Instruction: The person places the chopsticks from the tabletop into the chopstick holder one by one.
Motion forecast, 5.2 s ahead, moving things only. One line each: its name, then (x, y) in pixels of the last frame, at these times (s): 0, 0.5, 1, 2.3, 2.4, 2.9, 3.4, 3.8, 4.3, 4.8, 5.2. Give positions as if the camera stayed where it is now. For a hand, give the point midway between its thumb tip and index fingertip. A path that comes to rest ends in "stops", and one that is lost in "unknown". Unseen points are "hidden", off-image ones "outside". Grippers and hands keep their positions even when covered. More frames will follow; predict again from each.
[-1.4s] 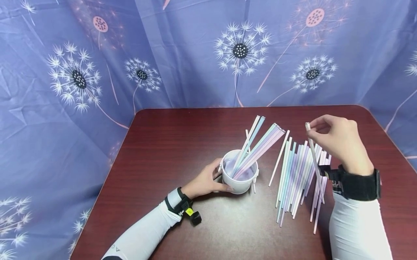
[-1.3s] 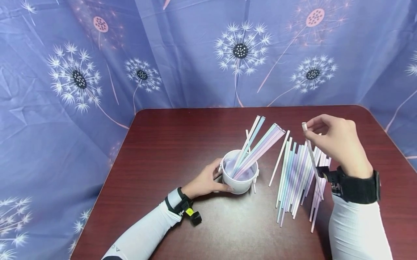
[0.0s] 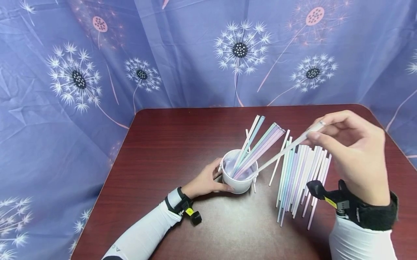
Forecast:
white straw chopstick: (284, 152) (284, 152) (267, 156) hidden hidden hidden hidden hidden hidden hidden hidden
purple straw chopstick: (326, 172) (326, 172) (326, 172) (326, 172) (326, 172) (326, 172) (330, 172) (335, 170) (321, 152) (294, 153) (298, 147)
right hand: (317, 131) (318, 130) (293, 143) (327, 127) (334, 127) (341, 146) (339, 152) (337, 146) (324, 129) (302, 133) (314, 134)

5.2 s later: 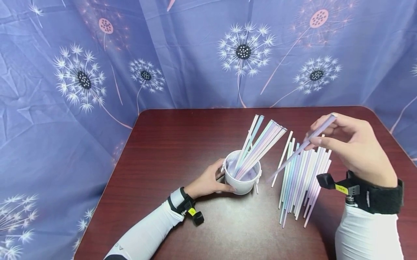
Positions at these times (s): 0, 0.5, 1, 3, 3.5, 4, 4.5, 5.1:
purple straw chopstick: (301, 149) (301, 142) (276, 154) (268, 155) (268, 155) (268, 155) (268, 155) hidden
pink straw chopstick: (316, 193) (316, 193) (316, 193) hidden (345, 166) (323, 155) (295, 155) (268, 162)
right hand: (317, 136) (321, 133) (295, 146) unknown

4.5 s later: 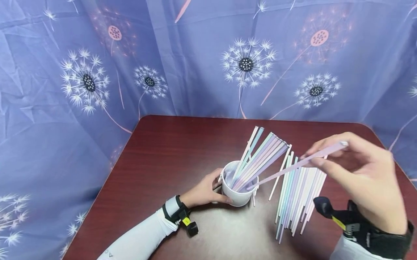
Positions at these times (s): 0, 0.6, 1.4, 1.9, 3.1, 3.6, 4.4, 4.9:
pink straw chopstick: (295, 167) (267, 172) hidden hidden hidden hidden hidden hidden
pink straw chopstick: (320, 189) (320, 189) (320, 189) (320, 189) (330, 190) (300, 163) (273, 168) (261, 166)
right hand: (321, 157) (284, 166) (301, 154) (336, 174) (330, 159) (330, 146) (296, 155) (280, 158)

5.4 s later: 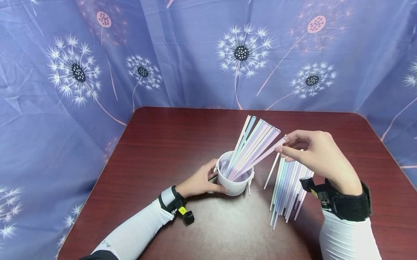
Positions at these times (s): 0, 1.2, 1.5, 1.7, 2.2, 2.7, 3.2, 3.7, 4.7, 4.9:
pink straw chopstick: (306, 190) (306, 190) (318, 187) (323, 188) (325, 180) (292, 166) (281, 161) (287, 152) hidden hidden
right hand: (282, 149) (323, 168) (330, 164) (332, 164) (325, 149) (294, 140) (299, 146) (314, 141) (277, 144) (281, 144)

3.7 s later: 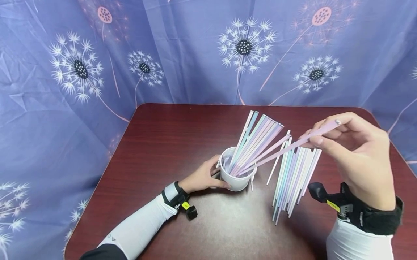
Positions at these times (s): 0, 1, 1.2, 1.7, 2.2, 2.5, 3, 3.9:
pink straw chopstick: (314, 168) (314, 168) (314, 168) (314, 168) (314, 168) (314, 168) (320, 167) (327, 171)
right hand: (317, 136) (280, 140) (284, 140) (322, 142) (324, 159) (322, 159) (324, 155) (327, 153)

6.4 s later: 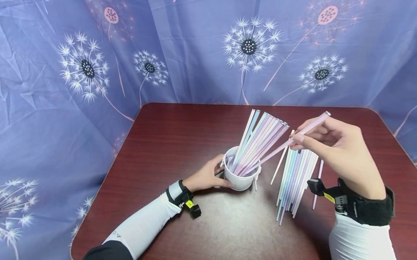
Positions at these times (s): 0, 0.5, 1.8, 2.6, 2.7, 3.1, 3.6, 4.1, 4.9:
pink straw chopstick: (287, 144) (269, 153) stops
purple straw chopstick: (319, 177) (319, 177) (319, 177) (324, 179) (325, 178) (326, 172) (307, 154) (308, 136) (287, 149)
right hand: (299, 137) (280, 150) (331, 137) (328, 158) unknown

